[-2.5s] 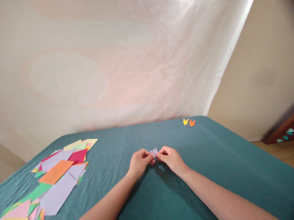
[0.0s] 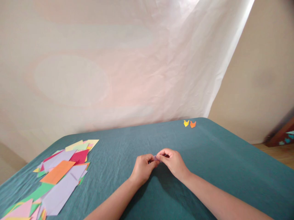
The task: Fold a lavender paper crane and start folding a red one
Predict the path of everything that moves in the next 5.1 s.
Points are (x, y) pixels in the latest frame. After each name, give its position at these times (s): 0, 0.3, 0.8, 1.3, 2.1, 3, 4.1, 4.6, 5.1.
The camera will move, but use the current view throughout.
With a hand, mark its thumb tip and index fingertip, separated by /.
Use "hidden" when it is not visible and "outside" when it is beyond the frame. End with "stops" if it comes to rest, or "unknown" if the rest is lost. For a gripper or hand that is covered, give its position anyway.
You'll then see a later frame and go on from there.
left hand: (158, 161)/(157, 167) (155, 159)/(155, 164) (154, 160)/(154, 151) (151, 157)/(154, 156) (153, 160)/(154, 161) (154, 160)/(154, 162) (153, 160)/(154, 160) (153, 160)/(154, 160) (156, 164)/(156, 158)
right hand: (158, 156)/(157, 158) (157, 157)/(158, 160) (159, 158)/(159, 160) (159, 158)/(157, 157) (156, 161)/(155, 160) (159, 161)/(159, 161) (157, 170)/(155, 152) (157, 167)/(155, 155) (159, 161)/(159, 159)

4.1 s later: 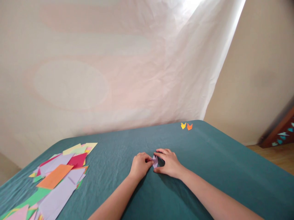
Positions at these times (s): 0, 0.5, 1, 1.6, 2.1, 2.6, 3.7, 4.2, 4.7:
lavender paper crane: (155, 161) (155, 161) (154, 162) (154, 161) (154, 162) (154, 162) (200, 130) (197, 127) (195, 128)
left hand: (152, 162)/(153, 162) (151, 162)/(152, 162) (154, 166)/(155, 160) (156, 168)/(156, 157) (156, 171)/(156, 156) (147, 159)/(149, 152) (146, 157)/(150, 158) stops
right hand: (155, 172)/(153, 154) (155, 169)/(154, 157) (158, 162)/(157, 161) (157, 167)/(155, 158) (157, 169)/(155, 157) (159, 164)/(156, 157) (204, 131)/(202, 132) (201, 128)/(202, 128) (198, 129)/(198, 129)

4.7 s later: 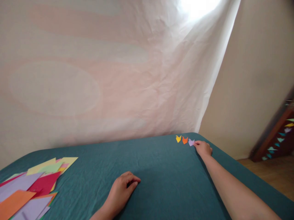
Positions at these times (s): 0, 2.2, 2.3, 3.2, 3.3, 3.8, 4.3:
red paper square: (45, 184) (45, 184) (45, 184) (43, 188) (43, 187) (47, 186) (51, 185)
left hand: (136, 182)/(141, 183) (62, 187)/(56, 174) (53, 184)/(40, 183) (46, 185)/(35, 186) (48, 185)/(36, 186) (53, 184)/(42, 183) (56, 183)/(51, 182)

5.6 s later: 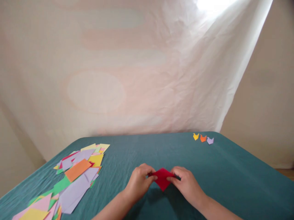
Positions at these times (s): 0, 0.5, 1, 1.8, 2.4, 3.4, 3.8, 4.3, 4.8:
left hand: (155, 177)/(158, 175) (156, 180)/(159, 184) unknown
right hand: (168, 177)/(170, 182) (170, 182)/(163, 179) (169, 187)/(165, 184) (170, 186)/(172, 191) (170, 182)/(174, 186) (172, 181)/(174, 186) (173, 181)/(174, 186) (174, 183)/(176, 188) (172, 187)/(173, 188)

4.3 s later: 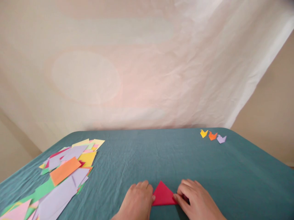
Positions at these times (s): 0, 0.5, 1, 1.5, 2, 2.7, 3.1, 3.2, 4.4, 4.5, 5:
red paper square: (163, 195) (163, 195) (171, 206) (164, 193) (162, 189) (165, 191) (162, 183) (160, 174) (168, 176) stops
left hand: (152, 196)/(152, 200) (154, 195)/(153, 201) (157, 195)/(169, 197) (155, 198)/(158, 203) (153, 198)/(152, 201) (157, 194)/(159, 184) (162, 176)/(167, 170) (161, 169)/(165, 163) (169, 174)/(171, 170) stops
right hand: (179, 193)/(181, 201) (175, 200)/(178, 202) (179, 194)/(177, 202) (175, 199)/(171, 203) (175, 193)/(177, 200) (175, 198)/(173, 200) (173, 187)/(170, 191) (170, 181)/(168, 183) (174, 174)/(177, 181) stops

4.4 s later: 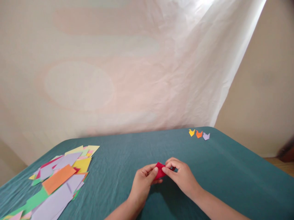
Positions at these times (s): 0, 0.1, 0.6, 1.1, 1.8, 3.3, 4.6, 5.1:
red paper square: (160, 170) (160, 171) (159, 171) (159, 171) (162, 177) (165, 172) (161, 186) (159, 185)
left hand: (159, 168)/(162, 165) (159, 167)/(162, 165) (159, 167)/(162, 166) (159, 167)/(163, 165) (161, 170)/(166, 173) (162, 171)/(166, 174) (153, 188)/(160, 183) (154, 189)/(162, 181)
right hand: (164, 168)/(168, 174) (164, 168)/(167, 174) (164, 168)/(167, 175) (164, 168)/(167, 174) (163, 169)/(163, 170) (167, 164)/(166, 168) (166, 172)/(161, 176) (167, 206)/(158, 195)

